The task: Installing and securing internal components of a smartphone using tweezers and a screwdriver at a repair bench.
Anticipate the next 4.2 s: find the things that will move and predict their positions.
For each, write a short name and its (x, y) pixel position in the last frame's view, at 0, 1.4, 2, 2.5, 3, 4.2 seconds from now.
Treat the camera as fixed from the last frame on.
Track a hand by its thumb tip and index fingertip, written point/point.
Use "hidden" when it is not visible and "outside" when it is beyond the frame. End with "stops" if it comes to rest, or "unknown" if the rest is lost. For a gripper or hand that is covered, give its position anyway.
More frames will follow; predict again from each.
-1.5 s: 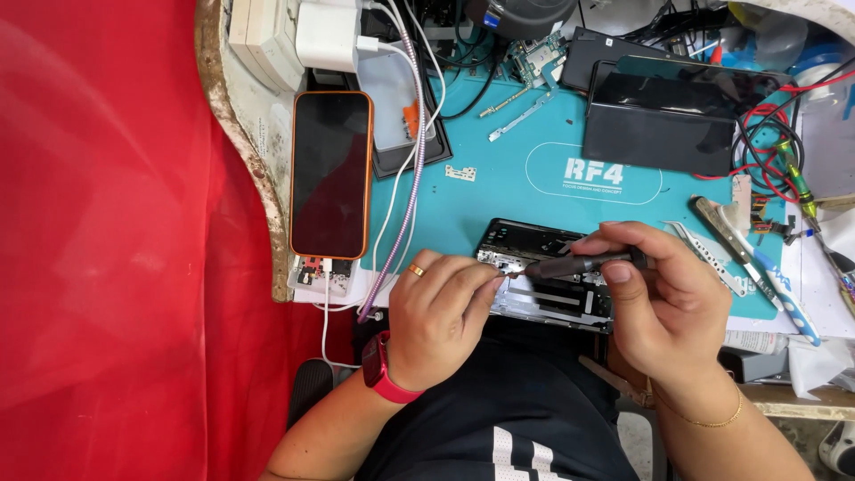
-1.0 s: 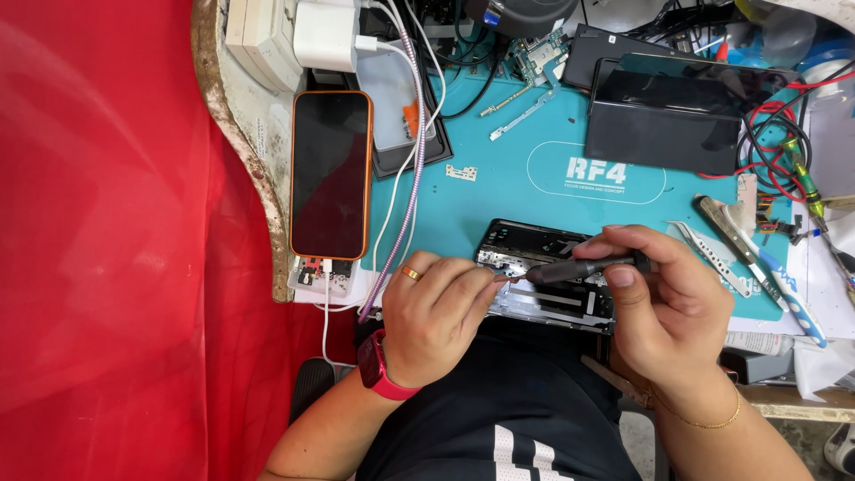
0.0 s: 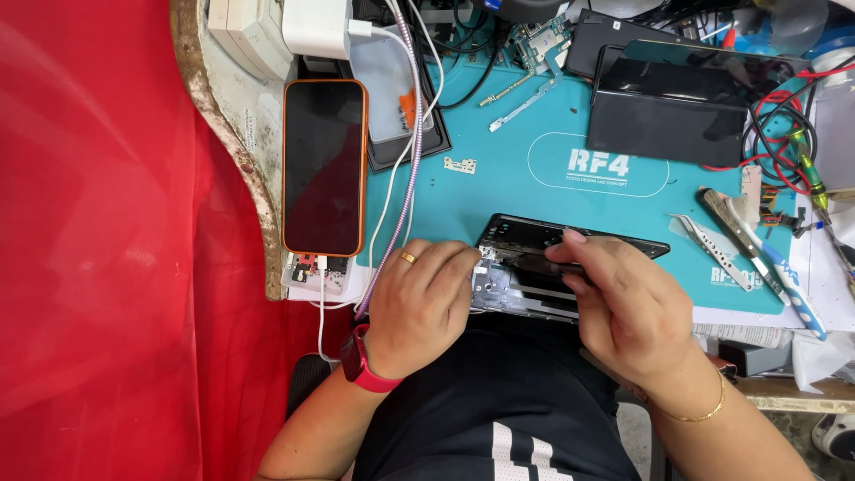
black precision screwdriver: (550, 266) hidden (493, 276) (487, 273) (509, 133) (658, 296)
small perforated metal bracket: (460, 164) (460, 164) (460, 164) (460, 164) (460, 164) (607, 295)
left hand: (458, 265)/(476, 256) (463, 268)/(474, 255) (460, 266)/(474, 253) (458, 269)/(474, 256) (459, 268)/(474, 257) (605, 298)/(601, 304)
right hand: (583, 268)/(568, 240) (549, 269)/(536, 267) (504, 290)/(531, 259) (498, 274)/(535, 272) (493, 154)/(492, 143) (622, 303)/(619, 298)

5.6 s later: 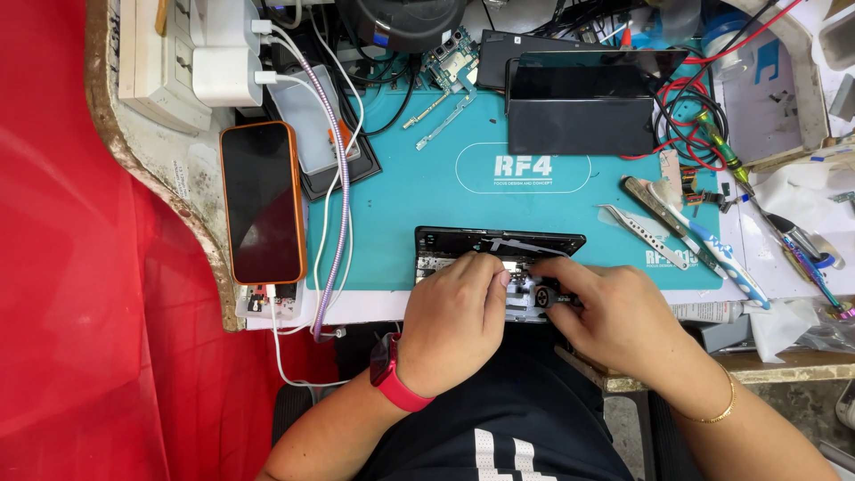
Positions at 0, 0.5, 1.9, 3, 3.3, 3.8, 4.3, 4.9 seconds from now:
black precision screwdriver: (550, 295) (549, 299) hidden (432, 184) (381, 185) (441, 159) (606, 270) (603, 270)
left hand: (497, 274)/(493, 289) (509, 268)/(510, 281) (496, 299)/(510, 269) (497, 309)/(517, 287) (494, 302)/(508, 294) (495, 301)/(517, 281) (524, 291)/(526, 272) (528, 284)/(521, 277)
right hand: (564, 304)/(538, 275) (546, 293)/(537, 274) (553, 306)/(544, 305) (427, 189)/(422, 182) (389, 181)/(384, 186) (452, 138)/(449, 127) (629, 271)/(639, 249) (629, 273)/(635, 250)

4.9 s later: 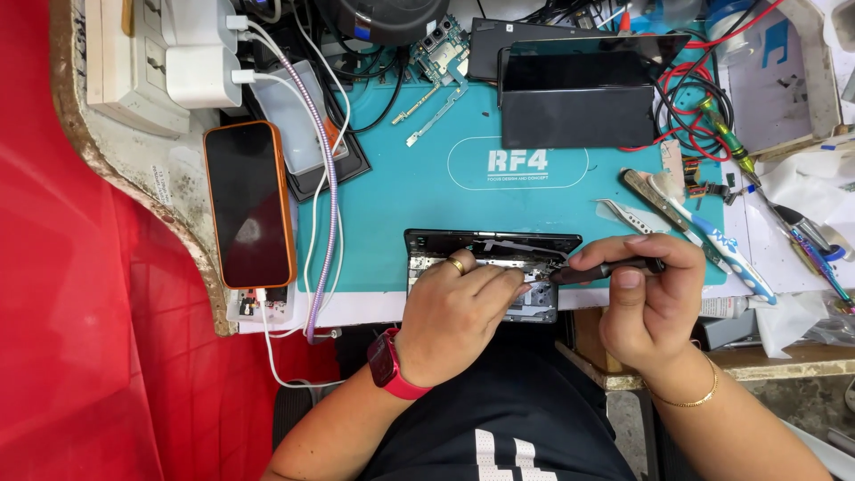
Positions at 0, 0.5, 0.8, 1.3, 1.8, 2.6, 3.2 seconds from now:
black precision screwdriver: (601, 270) (595, 271) (612, 271) (587, 273) (567, 272) (575, 272) (576, 273)
right hand: (628, 273)/(635, 249) (621, 274)/(629, 253) (636, 274)/(651, 253) (604, 275)/(600, 253) (574, 277)/(576, 254) (574, 282)/(585, 243) (589, 272)/(590, 260)

